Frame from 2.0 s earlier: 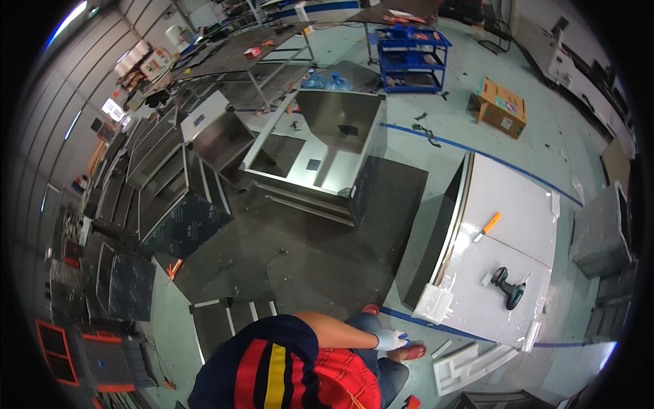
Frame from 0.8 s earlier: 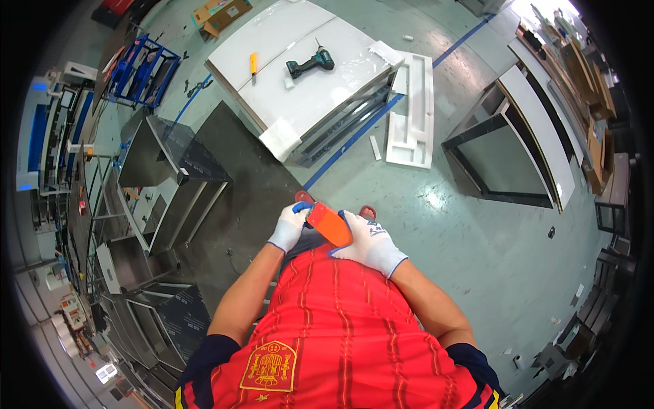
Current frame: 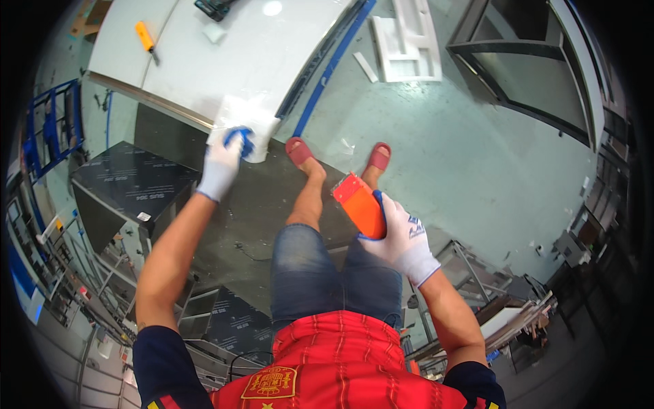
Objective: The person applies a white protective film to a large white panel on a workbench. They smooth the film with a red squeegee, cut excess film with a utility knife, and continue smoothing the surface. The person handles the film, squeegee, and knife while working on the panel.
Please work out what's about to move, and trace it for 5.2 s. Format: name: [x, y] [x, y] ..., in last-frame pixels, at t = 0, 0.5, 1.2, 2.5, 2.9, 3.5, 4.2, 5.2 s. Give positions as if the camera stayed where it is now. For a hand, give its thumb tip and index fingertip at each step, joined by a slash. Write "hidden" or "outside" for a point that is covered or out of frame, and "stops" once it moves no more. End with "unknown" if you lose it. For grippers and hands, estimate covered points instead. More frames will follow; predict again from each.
orange tape dispenser: [360, 206] [394, 272] [290, 141] [308, 120] [331, 123] [419, 189] [247, 61] [233, 57]
small white foam scrap: [214, 33] [214, 33] [214, 33] [214, 33] [214, 33] [214, 33] [214, 33] [205, 52]
left hand: [240, 136]/[248, 134] [335, 170]/[353, 173] [200, 80]/[197, 65] [277, 151]/[274, 131] [260, 140]/[269, 129] [319, 156]/[311, 128] [283, 269]/[287, 274] [199, 218]/[207, 218]
right hand: [365, 238]/[381, 195] [391, 307]/[415, 259] [305, 177]/[314, 134] [304, 145]/[315, 127] [294, 126]/[299, 119] [412, 203]/[423, 189] [281, 82]/[264, 67] [221, 84]/[216, 62]

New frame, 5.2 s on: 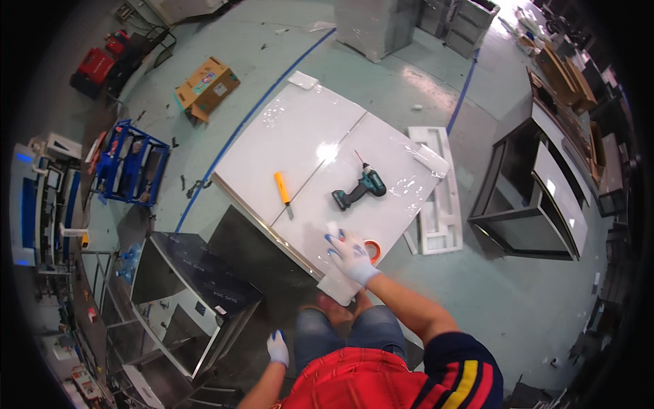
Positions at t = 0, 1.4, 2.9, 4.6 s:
yellow utility knife: [283, 191] [359, 369] [539, 408] [498, 323]
teal cordless drill: [360, 188] [370, 184] [509, 338] outside
small white foam scrap: [332, 229] [439, 258] stops
left hand: [277, 330]/[282, 332] [369, 208]/[361, 189] [494, 329]/[494, 313] [502, 403]/[497, 407]
right hand: [336, 253]/[335, 237] [347, 374]/[353, 376] [534, 402]/[533, 400] [513, 345]/[514, 341]

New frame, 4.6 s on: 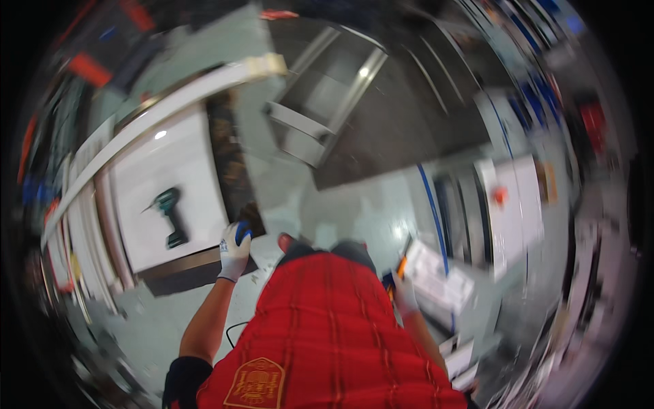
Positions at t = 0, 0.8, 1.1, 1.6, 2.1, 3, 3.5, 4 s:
yellow utility knife: [402, 266] [401, 331] [381, 318] [414, 296] [425, 283] [460, 291] [479, 304] [482, 351]
long white molded foam tray: [437, 278] [437, 278] [437, 278] [437, 278] [437, 278] [444, 296] [424, 324] [459, 291]
left hand: [246, 236]/[242, 225] [317, 220]/[313, 230] [352, 177]/[343, 184] [428, 182]/[423, 176] [434, 242]/[433, 237] [450, 284]/[441, 278] [464, 295]/[452, 299] [484, 260]/[500, 273]
right hand: [393, 273]/[388, 277] [393, 328]/[388, 328] [376, 312]/[370, 313] [412, 289]/[410, 288] [429, 277]/[426, 273] [462, 284]/[462, 295] [469, 306]/[484, 316] [484, 339]/[483, 348]

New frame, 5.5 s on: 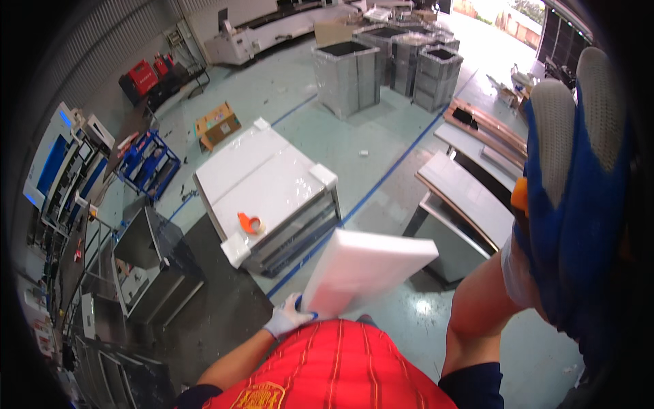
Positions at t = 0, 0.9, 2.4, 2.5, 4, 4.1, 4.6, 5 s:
yellow utility knife: [520, 194] [364, 276] [378, 319] [378, 316] [331, 289] [322, 294] [263, 341] [234, 342]
long white molded foam tray: [360, 271] [341, 273] [374, 308] [373, 308] [360, 283] stops
square white foam piece: hidden hidden hidden hidden [309, 296] [303, 300] [260, 343] [229, 356]
left hand: [317, 316]/[300, 294] [322, 284]/[311, 274] [358, 315]/[353, 300] [358, 313]/[352, 299] [314, 301]/[293, 282] [309, 307]/[289, 288] [246, 340]/[265, 329] [226, 361]/[230, 351]
right hand: [603, 201]/[603, 110] [367, 291]/[368, 277] [380, 335]/[383, 336] [381, 334]/[383, 333] [328, 306]/[330, 296] [319, 312]/[320, 303] [266, 351]/[263, 338] [236, 354]/[235, 345]

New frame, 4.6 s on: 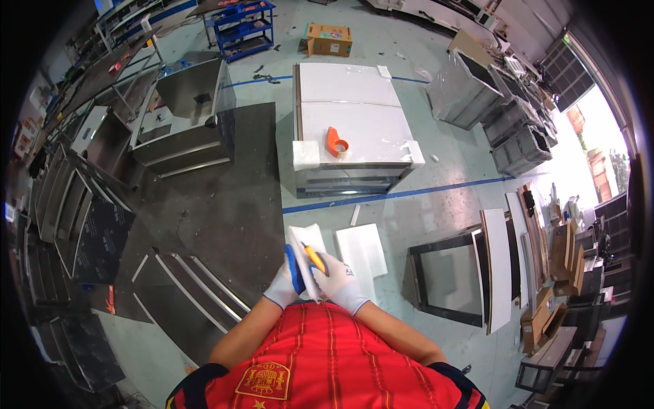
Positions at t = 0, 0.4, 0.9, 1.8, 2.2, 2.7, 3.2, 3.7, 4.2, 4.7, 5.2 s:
yellow utility knife: [315, 258] [283, 244] [261, 204] [205, 164] [188, 153] [188, 144] stops
square white foam piece: [306, 258] [262, 254] [247, 226] [210, 164] [197, 147] [198, 137] [196, 132] [194, 135] [188, 136] [186, 139] [184, 141]
left hand: [291, 247]/[312, 246] [252, 257]/[261, 248] [211, 225]/[220, 212] [196, 165]/[202, 170] [184, 149]/[189, 151] [184, 138]/[186, 144] [181, 132]/[182, 129] [182, 134]/[178, 133] [181, 135]/[178, 134] [179, 137]/[176, 138] [175, 139]/[173, 132]
right hand: [314, 270]/[314, 255] [277, 257]/[279, 246] [252, 218]/[259, 201] [210, 174]/[211, 158] [191, 164]/[195, 148] [188, 155]/[196, 141] [188, 153]/[197, 140] [185, 151]/[192, 138] [185, 153]/[193, 142] stops

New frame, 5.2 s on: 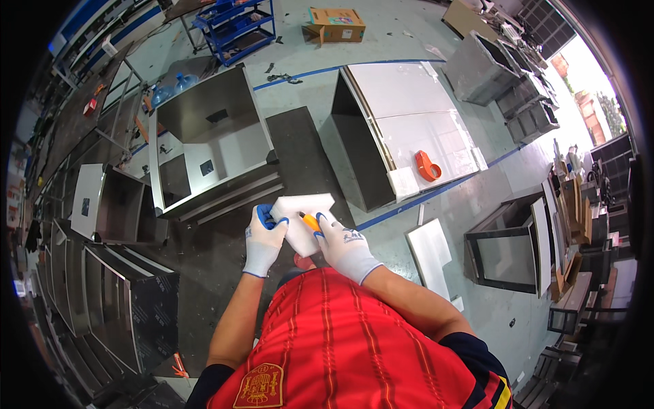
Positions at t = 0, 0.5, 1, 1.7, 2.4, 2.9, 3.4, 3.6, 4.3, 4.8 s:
yellow utility knife: [311, 222] [311, 220] [321, 218] [317, 210] [340, 189] [358, 168] [379, 149] [386, 144] [404, 125] [397, 92]
square white foam piece: [302, 219] [304, 220] [303, 219] [301, 216] [309, 201] [296, 138] [304, 121] [313, 92] [339, 84] [342, 80]
left hand: [286, 219]/[274, 207] [289, 215]/[278, 205] [284, 218]/[275, 207] [281, 212]/[278, 203] [285, 193]/[285, 184] [268, 136]/[266, 125] [287, 122]/[283, 120] [293, 98]/[293, 92] [323, 75]/[327, 75] [330, 75]/[335, 74]
right hand: [319, 237]/[321, 219] [320, 237]/[326, 224] [326, 233]/[331, 216] [326, 225]/[331, 211] [350, 207]/[356, 200] [361, 181]/[364, 186] [376, 164]/[380, 167] [383, 158]/[387, 162] [399, 135]/[406, 137] [343, 87]/[358, 86]

